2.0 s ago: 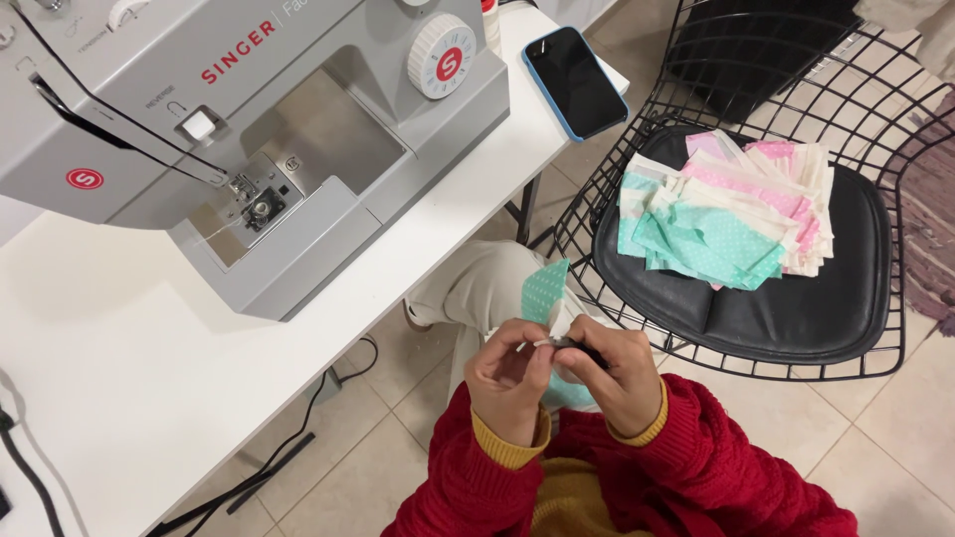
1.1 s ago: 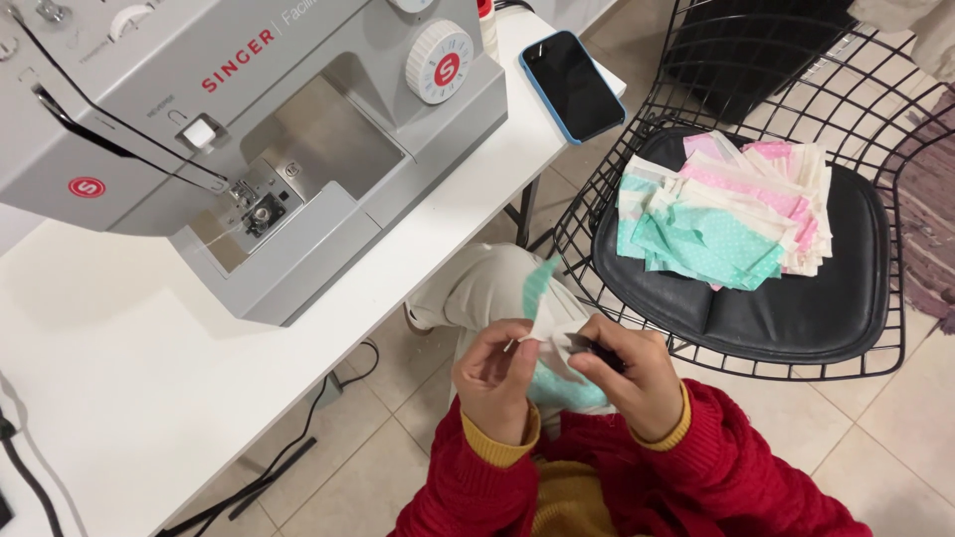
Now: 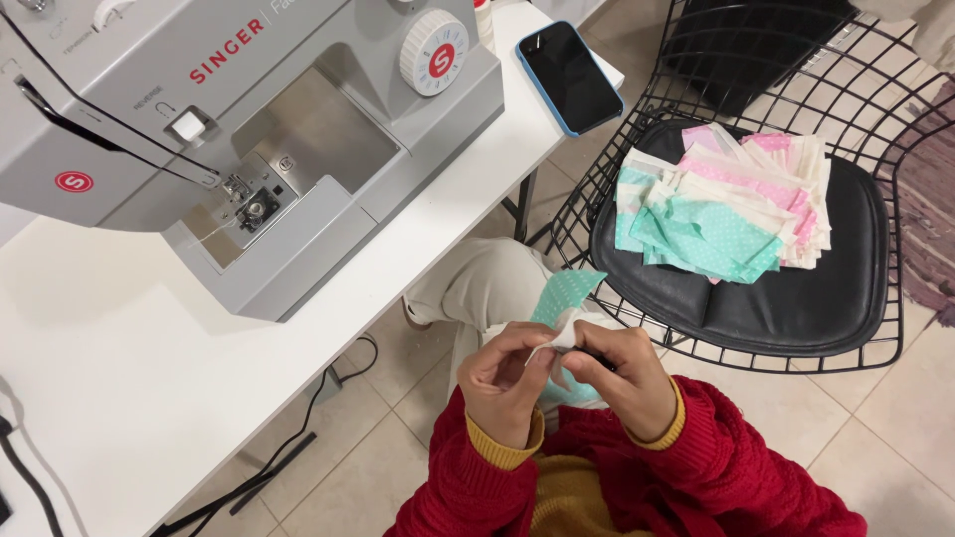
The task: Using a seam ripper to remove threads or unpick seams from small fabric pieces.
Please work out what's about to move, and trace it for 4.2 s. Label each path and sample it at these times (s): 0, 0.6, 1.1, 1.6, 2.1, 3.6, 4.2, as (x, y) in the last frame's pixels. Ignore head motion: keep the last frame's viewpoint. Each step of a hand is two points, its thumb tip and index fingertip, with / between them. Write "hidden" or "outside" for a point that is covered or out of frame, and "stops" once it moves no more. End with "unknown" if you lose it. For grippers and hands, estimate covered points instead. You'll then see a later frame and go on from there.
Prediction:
small black-handled seam ripper: (591, 355) (613, 370) (633, 372) (708, 210) (613, 385) (613, 373) (612, 368)
teal and white fabric piece: (566, 310) (555, 369) (559, 368) (518, 343) stops
teal and white fabric piece: (718, 231) (718, 231) (718, 231) (691, 195) (614, 309) (570, 371) (578, 374)
left hand: (547, 350)/(549, 340) (570, 377)/(558, 348) (507, 377)/(495, 358) (527, 337)/(519, 314) (588, 301)/(601, 277) (555, 358)/(564, 349) (566, 364)/(569, 352)
right hand: (566, 359)/(575, 370) (589, 378)/(586, 343) (613, 374)/(626, 360) (701, 216)/(705, 194) (615, 373)/(614, 353) (588, 389)/(601, 362) (586, 386)/(595, 368)

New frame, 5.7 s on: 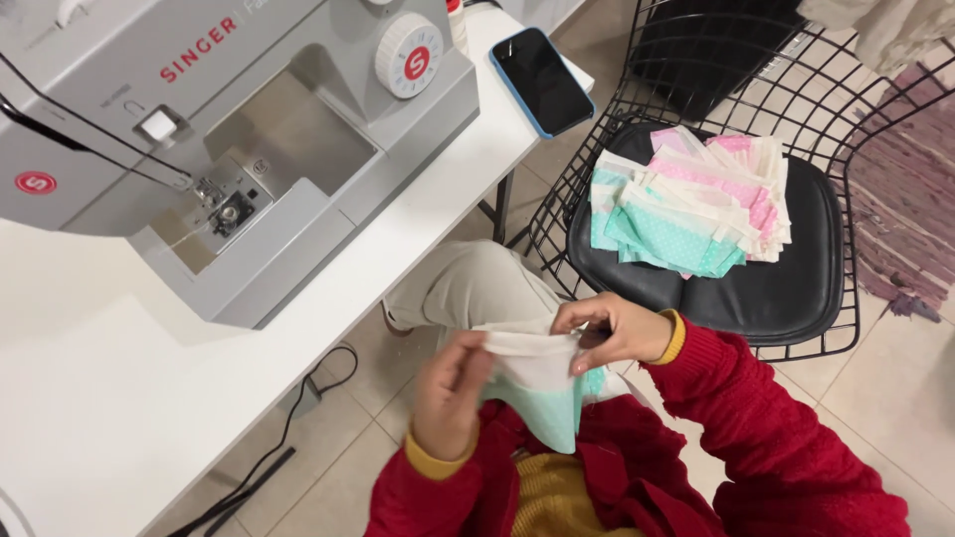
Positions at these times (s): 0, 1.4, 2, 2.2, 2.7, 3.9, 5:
small black-handled seam ripper: (591, 334) (550, 345) (544, 348) (546, 349) (550, 342) (554, 355) (562, 357)
teal and white fabric piece: (537, 380) (534, 304) (531, 300) (531, 301) (528, 296) (534, 305) (547, 307)
left hand: (488, 358)/(498, 353) (509, 345)/(512, 333) (512, 348)/(511, 334) (511, 349)/(509, 335) (516, 347)/(513, 334) (514, 341)/(514, 330) (525, 350)/(529, 338)
right hand: (576, 373)/(557, 339) (532, 362)/(543, 347) (526, 353)/(536, 350) (528, 350)/(533, 350) (536, 346)/(540, 348) (535, 363)/(548, 360) (546, 360)/(540, 365)

